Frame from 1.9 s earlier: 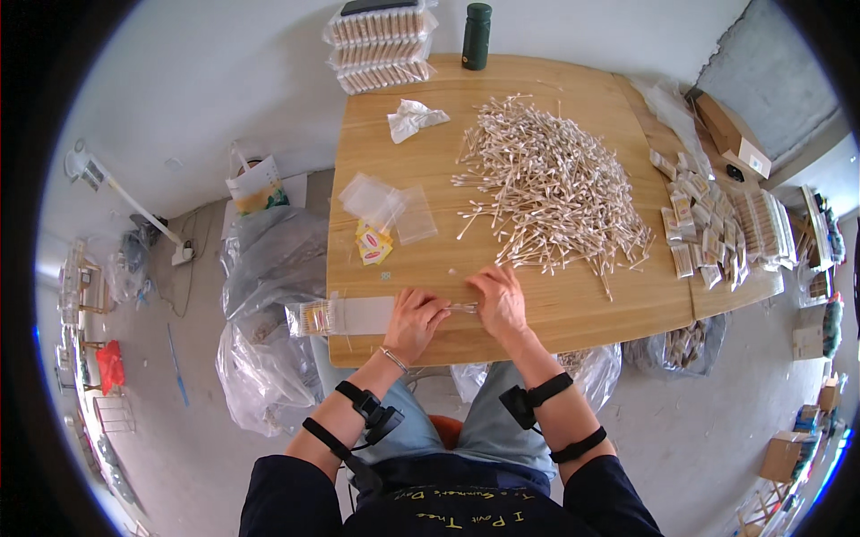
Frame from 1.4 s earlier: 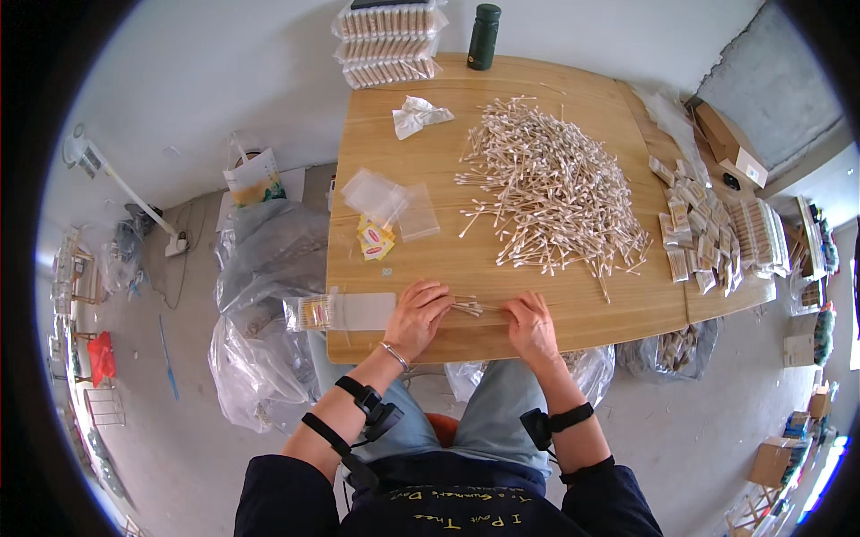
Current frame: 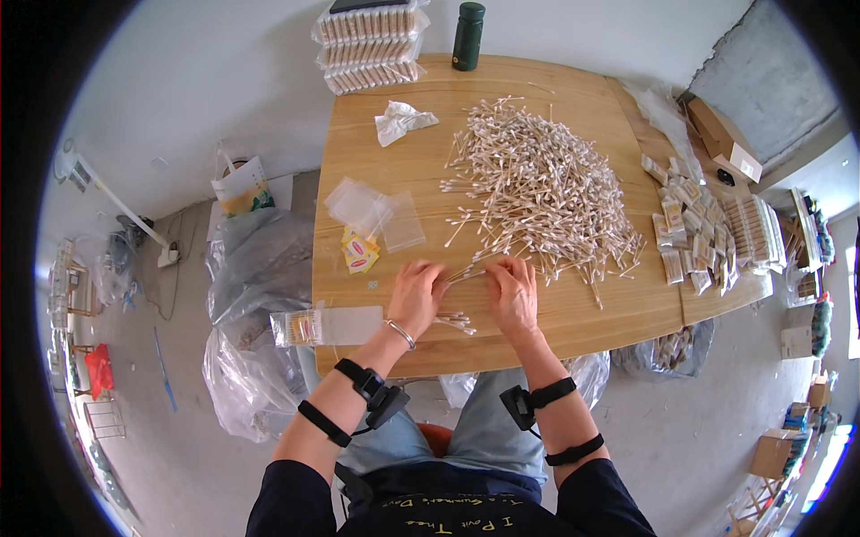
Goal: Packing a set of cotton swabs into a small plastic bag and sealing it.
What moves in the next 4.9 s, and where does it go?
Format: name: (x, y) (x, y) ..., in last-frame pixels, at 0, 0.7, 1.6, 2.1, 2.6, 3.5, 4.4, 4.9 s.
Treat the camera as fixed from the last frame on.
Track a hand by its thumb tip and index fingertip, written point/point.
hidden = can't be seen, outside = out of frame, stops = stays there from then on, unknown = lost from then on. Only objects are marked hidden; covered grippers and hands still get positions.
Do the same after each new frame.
small bunch of cotton swabs: (454, 321) (454, 321) (454, 321) (445, 315) (431, 307) (426, 310) (429, 298) (431, 298)
left hand: (443, 284)/(442, 269) (420, 288)/(421, 286) (421, 289)/(422, 285) (443, 323)/(438, 297) (439, 327)/(414, 274) (395, 299)/(392, 270) stops
right hand: (491, 280)/(489, 267) (511, 286)/(511, 281) (495, 294)/(490, 285) (461, 287)/(455, 275) (448, 303)/(440, 290) (427, 352)/(445, 303) (420, 338)/(440, 286) (422, 354)/(430, 307)

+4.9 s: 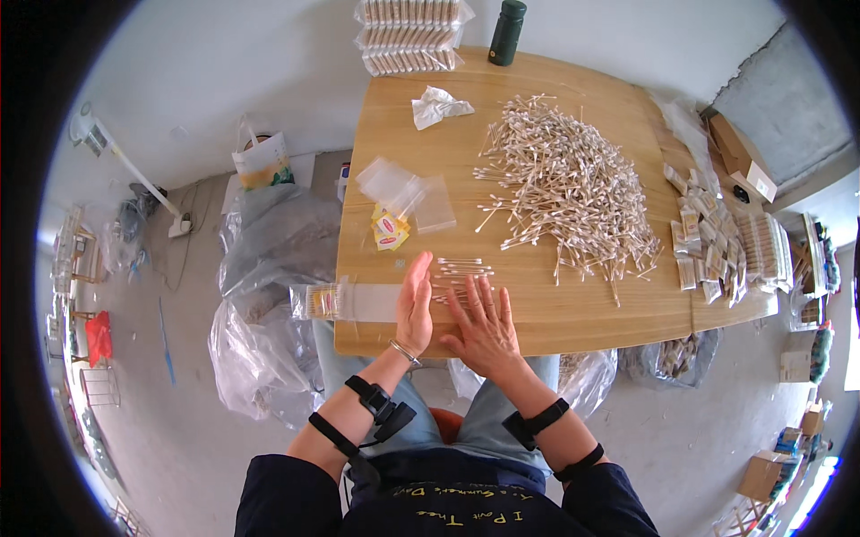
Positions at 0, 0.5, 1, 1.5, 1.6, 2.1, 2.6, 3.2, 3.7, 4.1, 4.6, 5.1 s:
small bunch of cotton swabs: (458, 281) (457, 278) (448, 288) (453, 289) (454, 289) (449, 289) (451, 290) (451, 291) (449, 297) (452, 296) stops
right hand: (441, 339)/(452, 291) (445, 320)/(459, 272) (450, 312)/(450, 275) (475, 273)/(479, 249) (476, 274)/(479, 248) (464, 296)/(464, 274) (464, 318)/(463, 308) (460, 305)/(463, 300) (461, 295)/(459, 287) (481, 301)/(480, 296) (508, 319)/(511, 316) (495, 292)/(488, 271)

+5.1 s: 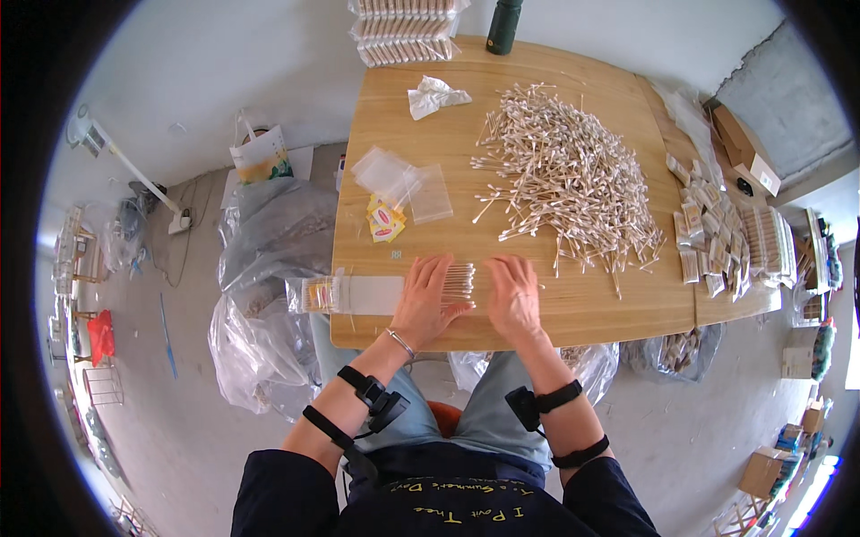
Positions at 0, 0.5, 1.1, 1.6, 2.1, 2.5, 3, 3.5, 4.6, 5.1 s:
small bunch of cotton swabs: (454, 283) (442, 289) stops
left hand: (464, 303)/(448, 253) (406, 271)/(411, 246) (410, 274)/(419, 247) (402, 273)/(413, 246) (405, 280)/(419, 251) (397, 279)/(412, 251) (397, 277)/(412, 251) (397, 277)/(411, 251) (401, 275)/(416, 249) (440, 346)/(437, 315)
right hand: (496, 283)/(489, 261) (457, 274)/(451, 259) (489, 273)/(475, 255) (466, 289)/(460, 273) (476, 279)/(464, 259) (475, 285)/(465, 263) (453, 318)/(476, 269) (438, 319)/(454, 269) (430, 329)/(457, 278) (430, 341)/(455, 277)

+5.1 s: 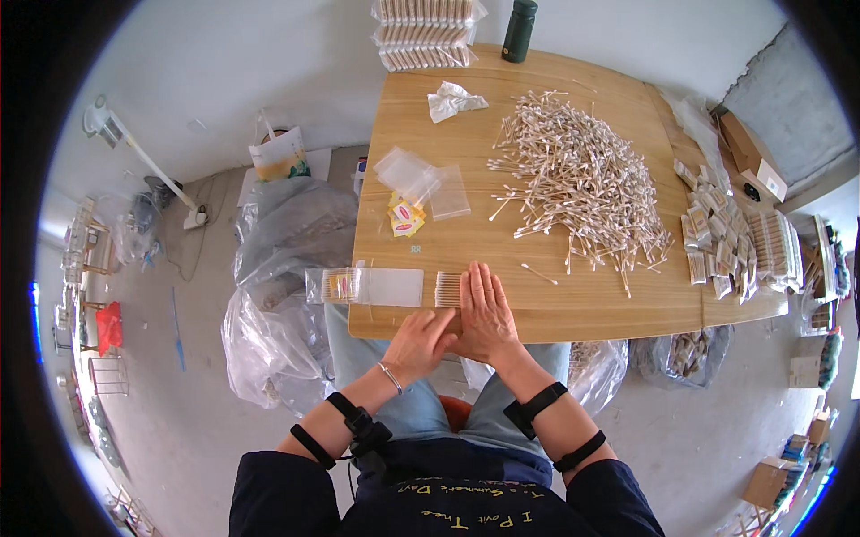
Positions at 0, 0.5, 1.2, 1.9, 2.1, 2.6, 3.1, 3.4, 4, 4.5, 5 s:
left hand: (453, 339)/(451, 309) (465, 342)/(455, 304) (470, 343)/(455, 302) (477, 335)/(453, 295) (477, 334)/(452, 293) (478, 328)/(451, 287) (476, 319)/(450, 282) (477, 317)/(450, 279) (456, 311)/(452, 270) (451, 305)/(450, 276) (432, 280)/(431, 255)

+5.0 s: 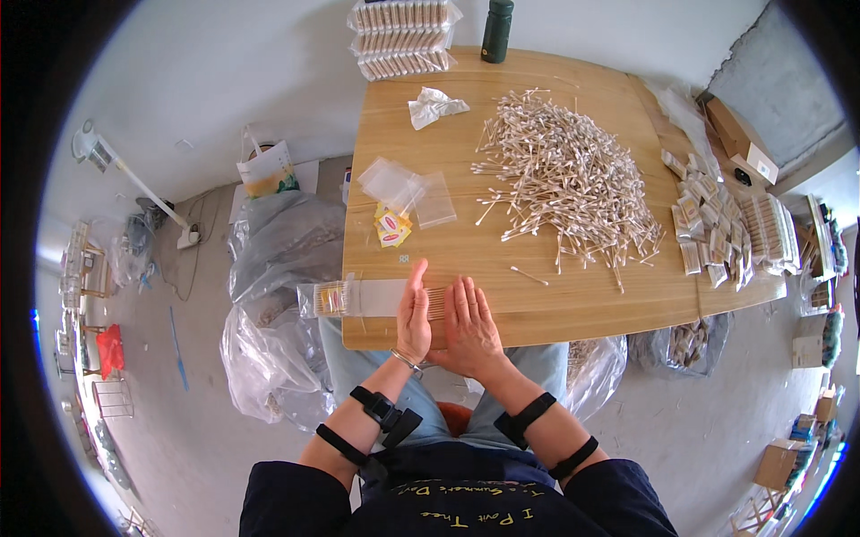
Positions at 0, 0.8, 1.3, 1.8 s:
small bunch of cotton swabs: (443, 303) (436, 302) (427, 299) (391, 299)

